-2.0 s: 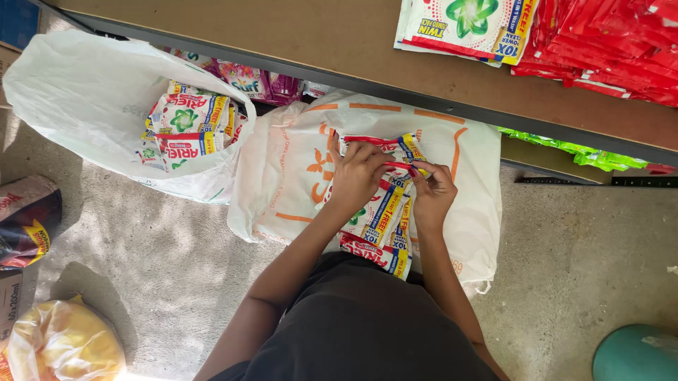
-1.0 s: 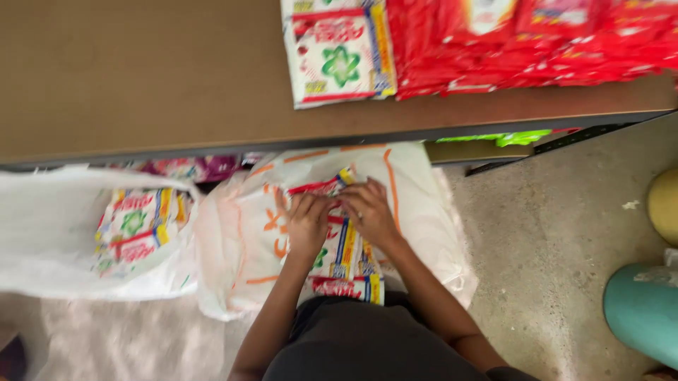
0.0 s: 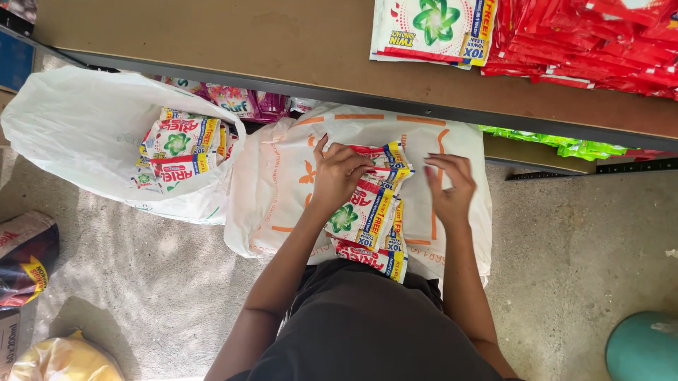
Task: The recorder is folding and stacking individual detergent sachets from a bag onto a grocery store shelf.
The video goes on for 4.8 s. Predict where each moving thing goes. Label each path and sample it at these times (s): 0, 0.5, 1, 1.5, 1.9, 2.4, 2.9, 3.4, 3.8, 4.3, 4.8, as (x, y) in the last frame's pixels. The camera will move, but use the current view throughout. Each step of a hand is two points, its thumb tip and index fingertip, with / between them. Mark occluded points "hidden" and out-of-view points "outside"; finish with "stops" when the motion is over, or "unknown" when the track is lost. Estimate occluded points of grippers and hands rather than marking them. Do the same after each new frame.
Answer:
strip of Ariel detergent sachets: (367, 210) (363, 212) (363, 213) (365, 213) (364, 213) (365, 212) (364, 214) (362, 214) (359, 213) (386, 193) (446, 173)
left hand: (374, 166)/(372, 165) (376, 165)/(372, 163) (375, 163)/(371, 164) (374, 163)/(373, 164) (374, 163)/(372, 164) (368, 159)/(370, 162) (371, 160)/(371, 158) (365, 163)/(364, 165) (335, 157)/(336, 157) (329, 187)/(325, 154) (391, 212)/(391, 200)
right hand: (427, 167)/(424, 161) (386, 166)/(382, 164) (385, 169)/(384, 165) (388, 168)/(384, 166) (401, 168)/(396, 167) (442, 167)/(436, 163) (381, 164)/(379, 162) (384, 164)/(381, 165) (386, 164)/(381, 164) (470, 159)/(461, 161) (603, 100)/(584, 88)

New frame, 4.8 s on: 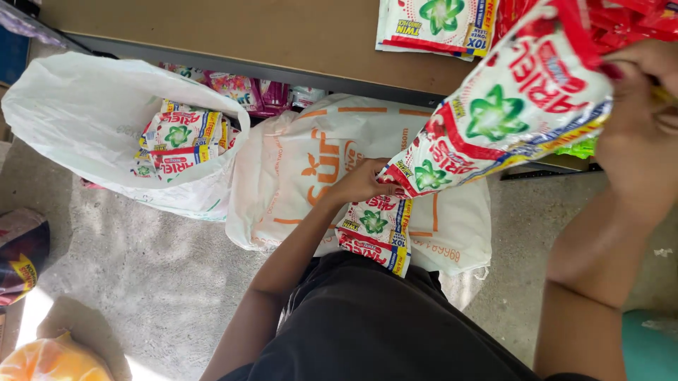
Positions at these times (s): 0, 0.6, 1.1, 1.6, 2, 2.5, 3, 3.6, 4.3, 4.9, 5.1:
strip of Ariel detergent sachets: (458, 150) (371, 188) (373, 182) (377, 200) (383, 201) stops
left hand: (400, 193)/(399, 182) (354, 135)/(355, 128) (358, 131)/(355, 126) (373, 175)/(376, 158) (383, 171)/(386, 156) (381, 157)/(382, 156) stops
right hand: (620, 67)/(602, 54) (389, 239)/(390, 239) (390, 237)/(380, 233) (401, 149)/(403, 125) (407, 156)/(407, 141) (422, 137)/(423, 133) (417, 133)/(415, 138) (404, 145)/(395, 137) (403, 149)/(398, 146) (417, 137)/(418, 139) (421, 134)/(423, 134)

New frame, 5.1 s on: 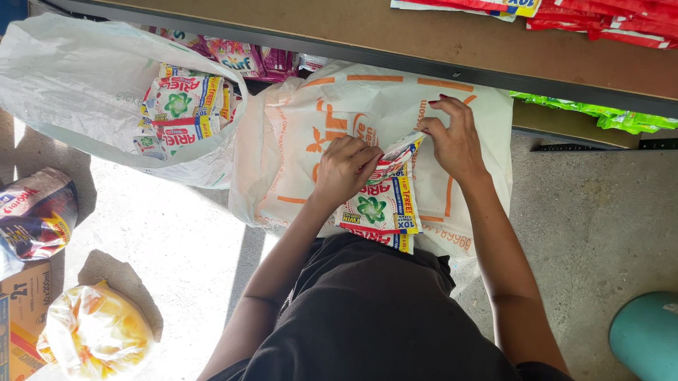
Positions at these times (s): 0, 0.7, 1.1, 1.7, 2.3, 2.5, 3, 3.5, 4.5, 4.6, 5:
strip of Ariel detergent sachets: (380, 195) (378, 196) (377, 191) (381, 196) (380, 198) (380, 197) (380, 198) (388, 202) (397, 106) (396, 100) (401, 139)
left hand: (377, 152)/(379, 152) (370, 149)/(371, 148) (341, 133)/(346, 124) (383, 150)/(382, 149) (376, 152)/(381, 146) (381, 160)/(381, 150) (378, 159)/(381, 159) (404, 161)/(407, 162) (389, 111)/(413, 124) (379, 110)/(399, 117) (351, 136)/(353, 130)
right hand: (422, 123)/(424, 123) (400, 142)/(392, 142) (404, 139)/(398, 141) (429, 130)/(422, 132) (395, 161)/(400, 155) (398, 150)/(403, 150) (395, 162)/(401, 157) (423, 176)/(455, 177) (415, 107)/(403, 137) (403, 91)/(421, 134) (477, 145)/(474, 152)

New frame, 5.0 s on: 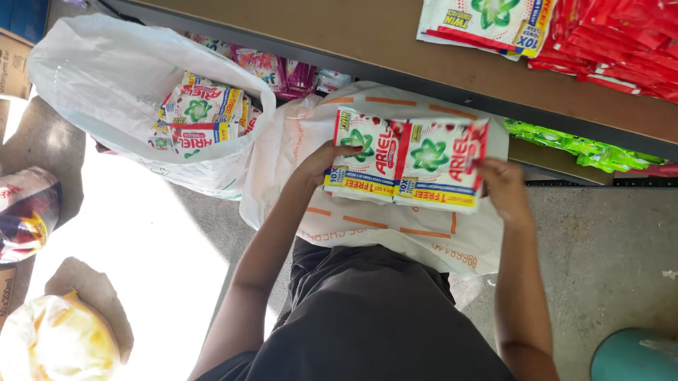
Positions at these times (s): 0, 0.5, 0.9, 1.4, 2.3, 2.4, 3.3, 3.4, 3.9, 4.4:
strip of Ariel detergent sachets: (405, 159) (389, 162) (394, 162) (392, 163) (392, 170) (392, 171) (392, 159) stops
left hand: (357, 153)/(359, 148) (347, 169)/(338, 160) (345, 179)/(334, 155) (332, 172)/(328, 160) (325, 172)/(326, 171) (326, 173)/(327, 174) (323, 152)/(318, 159) (340, 142)/(335, 146) (348, 148)/(340, 150) (330, 141)/(323, 130)
right hand: (475, 168)/(472, 174) (434, 147)/(441, 134) (344, 130)/(342, 113) (349, 133)/(335, 113) (329, 147)/(333, 149) (330, 142)/(334, 145) (404, 127)/(401, 117) (446, 142)/(445, 133) (452, 163)/(452, 171) (460, 168)/(463, 163)

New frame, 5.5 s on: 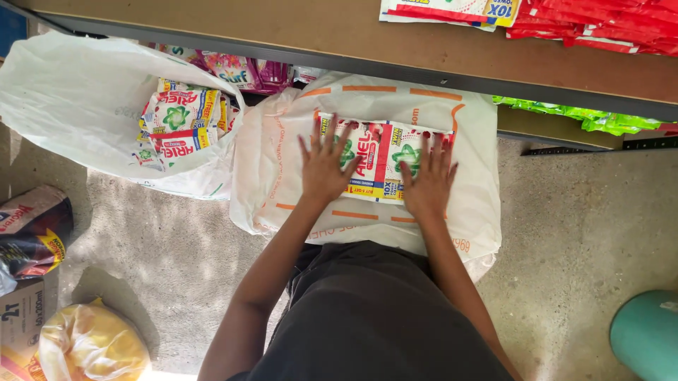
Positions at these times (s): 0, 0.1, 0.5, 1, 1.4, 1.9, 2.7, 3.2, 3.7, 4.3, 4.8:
strip of Ariel detergent sachets: (381, 159) (382, 157) (384, 160) (381, 167) (381, 167) (381, 165) (382, 155) (378, 154) (379, 119) outside outside
left hand: (362, 155)/(351, 123) (336, 148)/(317, 124) (376, 127)/(377, 123) (371, 127)/(366, 124) (367, 129)/(351, 121) (379, 142)/(375, 116) (334, 140)/(322, 139) (337, 155)/(332, 137) (317, 165)/(317, 145) outside unknown
right hand: (403, 160)/(425, 136) (429, 165)/(452, 146) (387, 135)/(381, 123) (398, 133)/(402, 133) (415, 122)/(427, 139) (420, 134)/(433, 119) (449, 152)/(440, 159) (428, 162)/(428, 159) (459, 72)/(459, 82) (468, 89)/(478, 71) (450, 5)/outside

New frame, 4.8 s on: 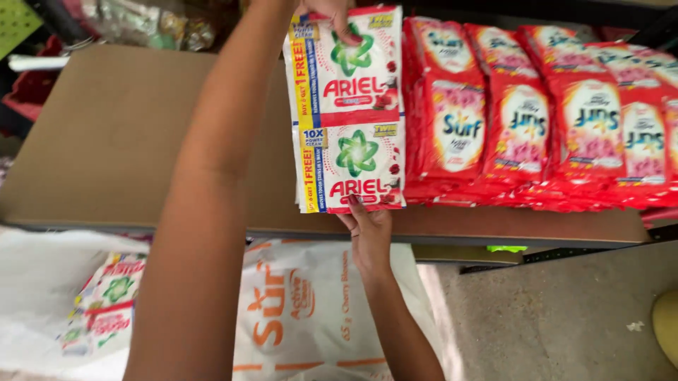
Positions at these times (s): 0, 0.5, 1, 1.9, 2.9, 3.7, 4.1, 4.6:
strip of Ariel detergent sachets: (347, 114) (345, 136) (337, 140) (345, 135) (354, 122) (342, 125) (344, 122) (356, 124)
right hand: (353, 202)/(352, 192) (341, 202)/(337, 201) (338, 200)/(342, 196) (355, 194)/(348, 206) (349, 182)/(356, 171) (376, 109)/(368, 102) (380, 111)/(371, 106) (383, 127)/(367, 119)

